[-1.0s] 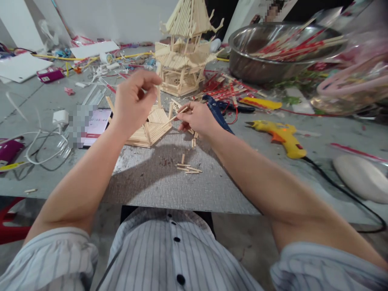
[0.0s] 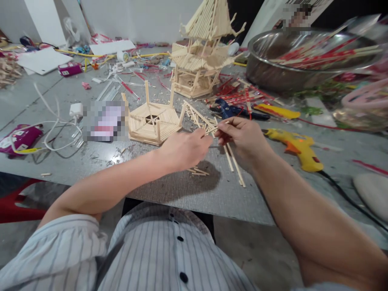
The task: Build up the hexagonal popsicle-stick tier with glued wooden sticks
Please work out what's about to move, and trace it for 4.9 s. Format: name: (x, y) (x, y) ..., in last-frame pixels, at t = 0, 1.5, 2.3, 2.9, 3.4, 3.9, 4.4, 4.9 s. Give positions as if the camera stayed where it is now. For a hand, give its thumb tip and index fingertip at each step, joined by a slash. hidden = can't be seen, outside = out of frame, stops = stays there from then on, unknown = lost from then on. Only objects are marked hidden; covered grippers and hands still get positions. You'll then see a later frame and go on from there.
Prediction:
blue pipe cutter: (228, 110) (228, 110) (228, 110) (233, 109) (261, 67) (252, 78) (240, 106) (233, 113)
thin wooden stick: (215, 129) (219, 125) hidden hidden (204, 109) (209, 114) (206, 120) (206, 129)
right hand: (215, 125)/(219, 127) (216, 126)/(219, 128) (242, 111)/(241, 114) (237, 121)/(238, 118) (259, 97)/(262, 106) (278, 89)/(248, 123) (275, 95)/(245, 130) (257, 100)/(242, 117)

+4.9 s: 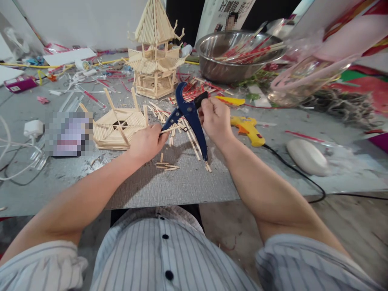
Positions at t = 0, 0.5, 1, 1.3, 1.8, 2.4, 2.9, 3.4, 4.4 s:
blue pipe cutter: (189, 112) (191, 110) (187, 106) (176, 100) (187, 103) (202, 94) (184, 117) stops
thin wooden stick: (170, 129) (171, 127) (167, 123) (161, 118) (169, 123) (164, 111) (167, 113) stops
left hand: (166, 133)/(159, 137) (166, 132)/(160, 139) (167, 128)/(158, 140) (162, 124)/(154, 135) (165, 128)/(162, 137) (164, 116)/(163, 128) (165, 119)/(167, 129) stops

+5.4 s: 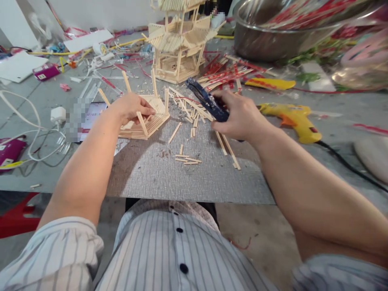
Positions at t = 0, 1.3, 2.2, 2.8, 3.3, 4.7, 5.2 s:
thin wooden stick: (153, 118) (154, 120) (156, 122) (156, 122) (155, 122) (186, 96) (188, 99)
left hand: (155, 114)/(152, 116) (158, 123)/(159, 119) (160, 122)/(163, 119) (160, 122)/(165, 118) (159, 123)/(166, 116) (179, 105)/(179, 110) (180, 109)/(183, 111)

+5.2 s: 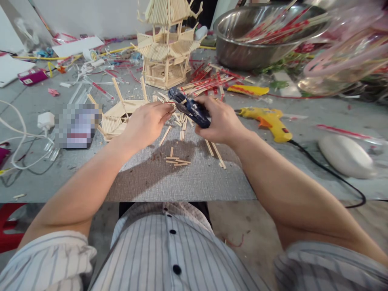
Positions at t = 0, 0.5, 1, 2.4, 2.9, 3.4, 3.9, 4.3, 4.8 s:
blue pipe cutter: (192, 109) (191, 109) (190, 110) (186, 112) stops
thin wooden stick: (175, 105) (176, 106) (176, 107) (175, 111) (174, 112) stops
right hand: (198, 127)/(189, 103) (198, 128)/(188, 106) (198, 127)/(188, 108) (191, 127)/(186, 109) (193, 127)/(191, 115) (192, 126)/(193, 116) (192, 126)/(193, 116) (190, 127)/(188, 111) (190, 128)/(185, 108)

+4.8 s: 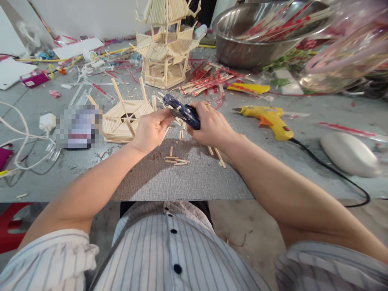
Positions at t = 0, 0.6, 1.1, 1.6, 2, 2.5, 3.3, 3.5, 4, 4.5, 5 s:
blue pipe cutter: (183, 112) (185, 111) (185, 112) (186, 114) (186, 114) (186, 114) (192, 105) (192, 106) (190, 114) (189, 118) (184, 122)
thin wooden stick: (173, 114) (176, 111) (176, 113) (176, 114) (176, 113) (176, 113) (176, 115) (177, 119) (174, 117) (168, 127) (168, 130)
left hand: (173, 116)/(175, 122) (179, 112)/(178, 122) (179, 113)/(172, 128) (179, 114)/(170, 131) (179, 114)/(170, 130) (179, 111)/(175, 126) (177, 117)/(175, 120) (178, 124)/(177, 125) (173, 122)/(167, 130) (168, 133)/(165, 136) (161, 136)/(161, 140)
right hand: (189, 128)/(185, 107) (191, 128)/(184, 107) (191, 128)/(185, 107) (191, 129)/(184, 108) (192, 128)/(185, 109) (191, 127)/(187, 114) (193, 120)/(195, 101) (188, 119)/(199, 100) (182, 125)/(197, 108) (182, 125)/(196, 111) (179, 129)/(191, 112)

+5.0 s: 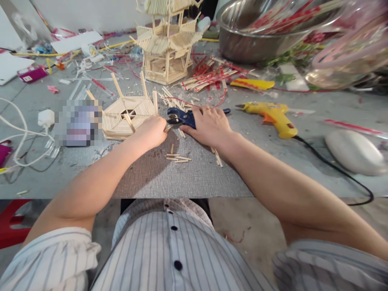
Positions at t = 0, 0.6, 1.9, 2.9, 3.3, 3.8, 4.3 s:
blue pipe cutter: (186, 119) (201, 87) (194, 119) (187, 111) stops
thin wooden stick: (169, 127) (168, 134) (165, 122) (145, 120) stops
left hand: (162, 133)/(162, 137) (162, 137)/(160, 142) (170, 121)/(166, 129) (151, 118)/(148, 120) (153, 123)/(149, 125) stops
right hand: (180, 126)/(192, 109) (195, 100)/(205, 95) (197, 105)/(192, 105) (181, 127)/(177, 125) stops

